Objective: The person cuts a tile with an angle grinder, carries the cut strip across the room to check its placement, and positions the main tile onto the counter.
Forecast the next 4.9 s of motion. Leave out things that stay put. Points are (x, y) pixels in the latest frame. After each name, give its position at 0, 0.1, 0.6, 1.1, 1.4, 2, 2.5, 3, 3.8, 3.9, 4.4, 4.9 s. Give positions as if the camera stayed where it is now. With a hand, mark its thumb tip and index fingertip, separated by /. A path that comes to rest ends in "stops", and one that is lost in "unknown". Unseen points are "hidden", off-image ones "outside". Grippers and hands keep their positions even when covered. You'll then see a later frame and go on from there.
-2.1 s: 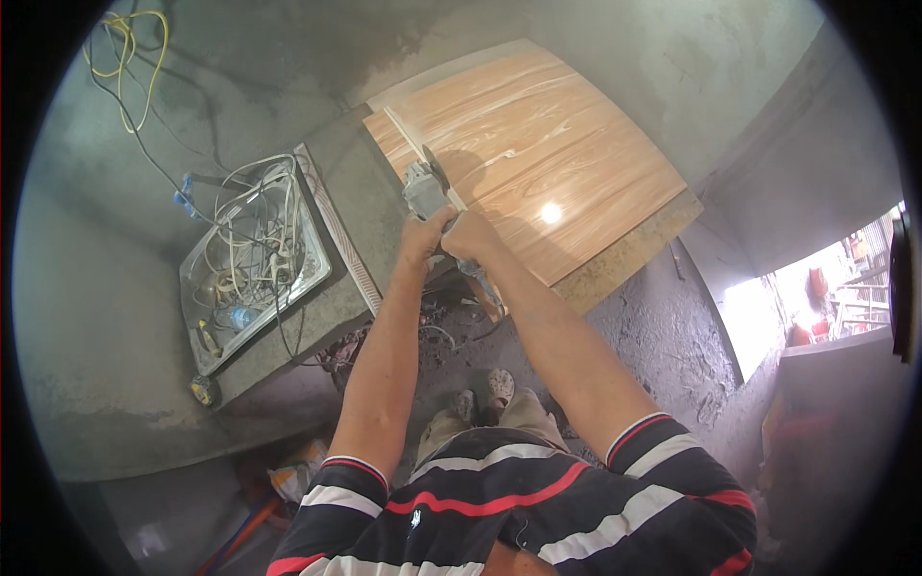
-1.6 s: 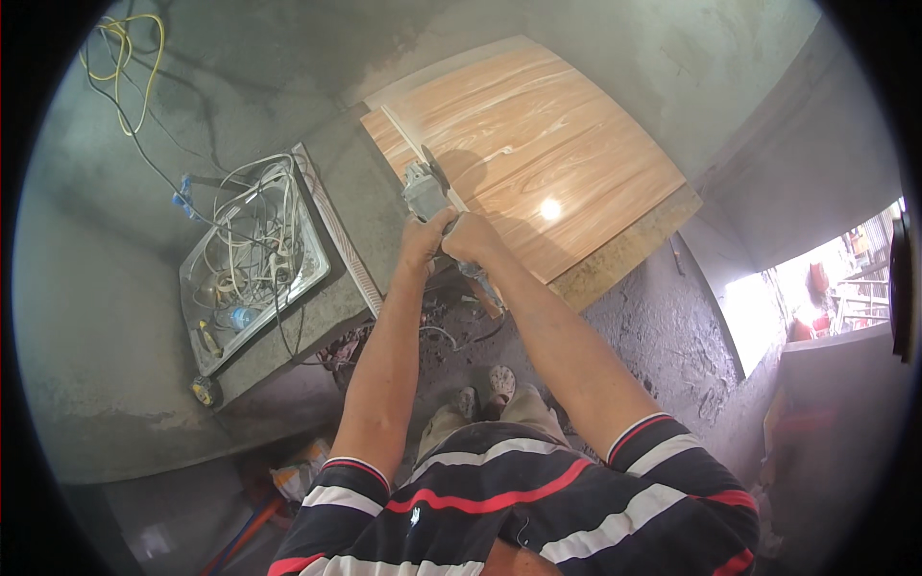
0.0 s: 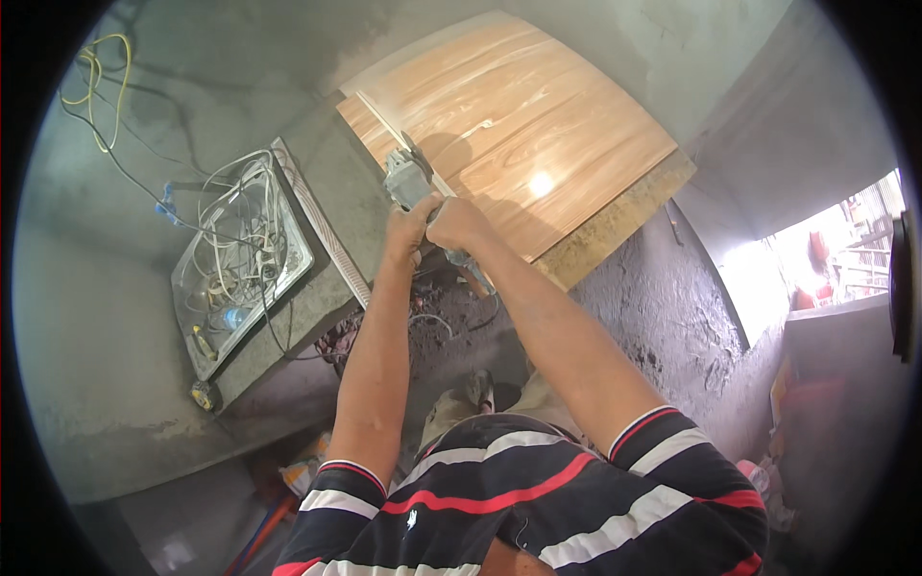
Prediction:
grey angle grinder: (411, 187) (411, 187) (414, 190) (417, 192) (418, 196) (420, 197) (423, 202) (426, 203) (431, 209) (432, 208) (431, 211) (437, 215)
left hand: (436, 195)/(432, 197) (437, 196)/(433, 197) (440, 198)/(435, 199) (441, 202)/(436, 202) (444, 204)/(438, 204) (446, 209)/(441, 208) (450, 211)/(441, 209) (455, 214)/(443, 212) (460, 220)/(449, 217) (462, 221)/(447, 218) (460, 221)/(452, 219) (468, 226)/(454, 225)
right hand: (440, 229)/(441, 218) (440, 229)/(440, 217) (438, 227)/(441, 222) (442, 231)/(446, 227) (443, 234)/(446, 226) (449, 237)/(453, 231) (449, 240)/(452, 231) (452, 243)/(456, 235) (458, 251)/(461, 243) (459, 251)/(462, 243) stops

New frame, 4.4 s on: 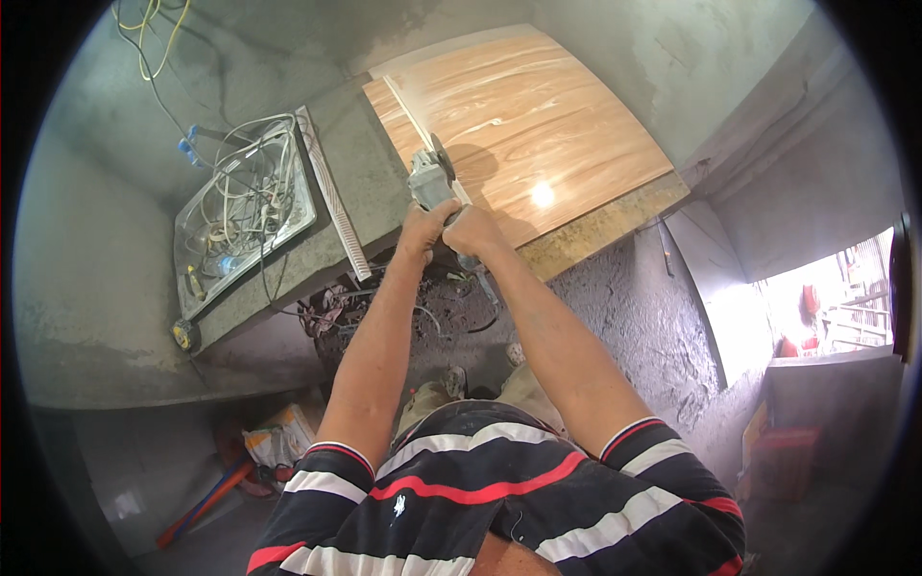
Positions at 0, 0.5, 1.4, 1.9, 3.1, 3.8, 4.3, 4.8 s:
grey angle grinder: (432, 189) (437, 193) (437, 198) (438, 199) (442, 207) (444, 208) (446, 214) (448, 218)
left hand: (457, 200)/(450, 200) (463, 205)/(451, 205) (463, 210)/(452, 206) (462, 213)/(448, 207) (467, 220)/(453, 220) (469, 222)/(458, 222) (472, 230)/(455, 226) (476, 235)/(464, 230)
right hand: (452, 230)/(456, 227) (455, 235)/(458, 227) (456, 236)/(463, 233) (456, 239)/(462, 237) (461, 250)/(464, 245) (464, 254)/(468, 246) (469, 260)/(470, 247) (470, 262)/(475, 256)

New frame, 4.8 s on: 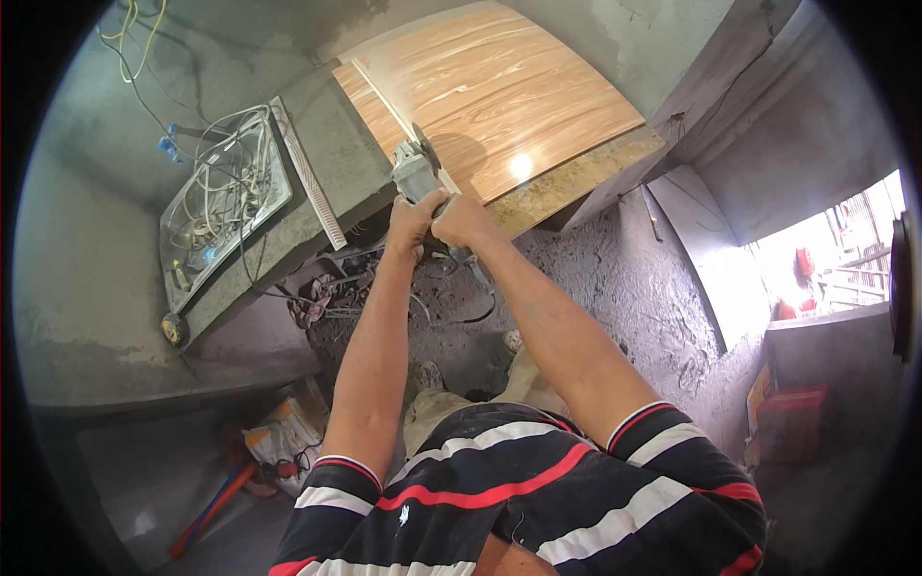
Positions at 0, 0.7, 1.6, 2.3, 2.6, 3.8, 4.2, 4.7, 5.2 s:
grey angle grinder: (418, 180) (421, 183) (424, 191) (428, 196) (428, 195) (431, 200) (431, 202) (436, 208) (439, 212)
left hand: (445, 192)/(435, 192) (447, 195)/(442, 196) (452, 202)/(445, 203) (454, 206)/(439, 205) (455, 206)/(446, 208) (457, 213)/(447, 211) (460, 215)/(446, 213) (460, 219)/(446, 217) (467, 224)/(451, 223)
right hand: (442, 221)/(448, 217) (444, 224)/(451, 221) (451, 236)/(456, 231) (452, 240)/(458, 233) (452, 239)/(457, 232) (456, 248)/(460, 238) (456, 248)/(460, 238) (461, 251)/(464, 242) (464, 257)/(470, 247)

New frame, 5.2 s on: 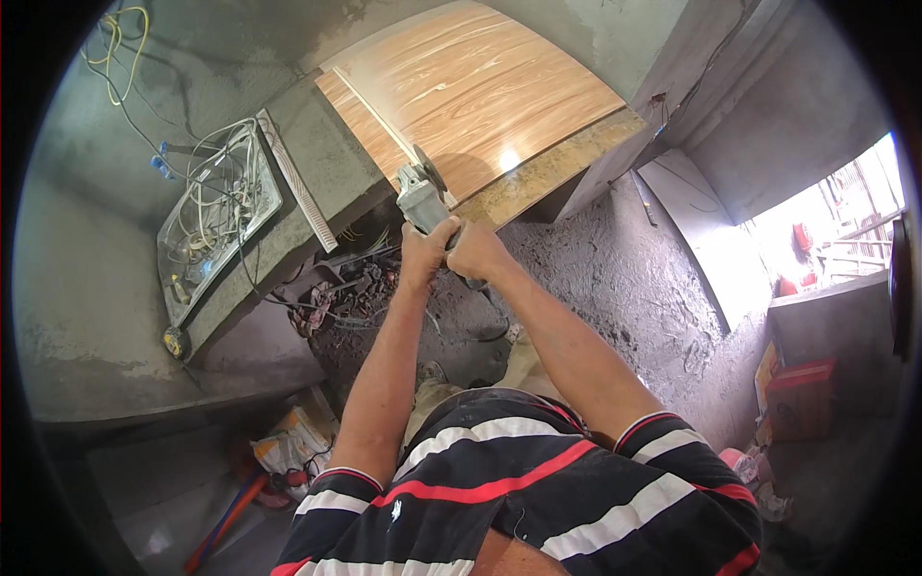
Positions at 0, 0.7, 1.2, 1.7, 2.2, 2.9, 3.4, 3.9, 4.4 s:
grey angle grinder: (425, 207) (428, 210) (432, 217) (438, 225) (441, 231) (444, 233) (434, 221) (424, 209) (432, 218)
left hand: (452, 217)/(437, 218) (453, 222)/(438, 222) (464, 229)/(445, 229) (465, 239)/(446, 236) (473, 247)/(445, 244) (475, 249)/(446, 247) (464, 235)/(441, 232) (453, 220)/(430, 221) (463, 232)/(440, 230)
right hand: (452, 250)/(458, 240) (454, 254)/(460, 244) (460, 261)/(460, 247) (464, 271)/(471, 256) (468, 277)/(477, 261) (470, 275)/(476, 261) (462, 263)/(467, 250) (453, 250)/(455, 244) (462, 261)/(463, 251)

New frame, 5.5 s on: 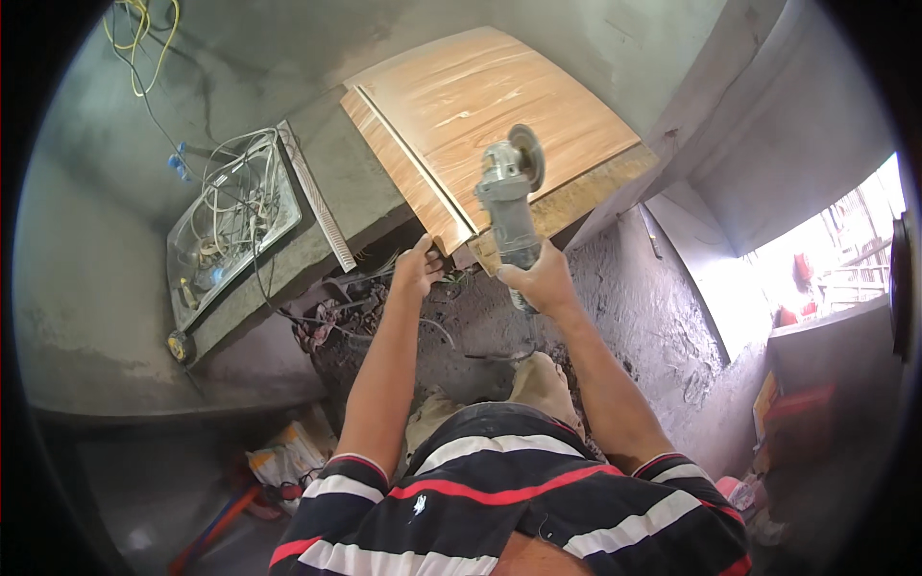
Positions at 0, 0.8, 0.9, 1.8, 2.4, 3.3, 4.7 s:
grey angle grinder: (511, 213) (512, 198) (513, 197) (443, 199) (348, 230) (359, 160) (399, 145)
narrow wood-grain tile strip: (401, 164) (364, 164) (364, 165) (357, 159) (357, 159) (357, 159) (355, 169)
left hand: (423, 234)/(428, 244) (377, 230)/(381, 228) (378, 232)/(381, 230) (411, 200)/(433, 204) (339, 236)/(351, 229) (339, 257)/(328, 264) (385, 233)/(395, 236)
right hand: (502, 271)/(520, 248) (506, 250)/(515, 233) (506, 250)/(515, 232) (442, 252)/(448, 230) (349, 290)/(359, 268) (344, 194)/(367, 183) (377, 180)/(400, 169)

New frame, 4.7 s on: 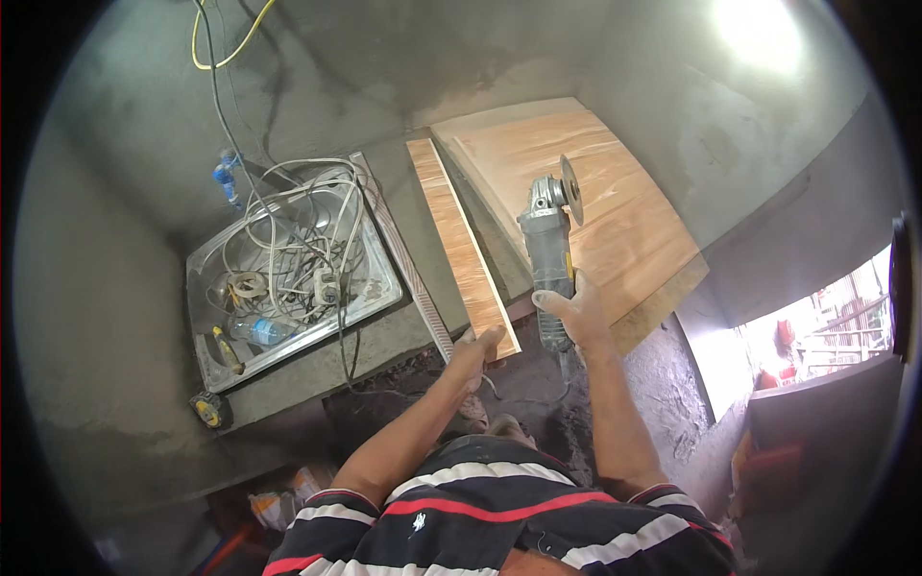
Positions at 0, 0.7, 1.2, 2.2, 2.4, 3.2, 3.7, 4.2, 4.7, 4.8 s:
grey angle grinder: (549, 251) (496, 227) (451, 229) (441, 230) (441, 232) (433, 225) (433, 225) (433, 225) hidden hidden
narrow wood-grain tile strip: (460, 243) (412, 245) (398, 255) (396, 256) (392, 264) (444, 273) (577, 250) (615, 298) (666, 488) (645, 536)
left hand: (497, 326)/(498, 326) (434, 337)/(432, 320) (417, 397)/(413, 366) (407, 404)/(412, 370) (400, 412)/(407, 379) (411, 428)/(448, 392) (524, 417)/(598, 393) (587, 375)/(645, 387) (609, 477)/(608, 485) (598, 521)/(594, 518)
right hand: (539, 294)/(549, 279) (490, 265)/(500, 250) (445, 261)/(469, 247) (430, 259)/(461, 244) (429, 262)/(465, 237) (486, 230)/(426, 226) (593, 175)/(571, 188) (660, 236)/(644, 236) (694, 493)/(684, 474) (667, 537)/(657, 517)

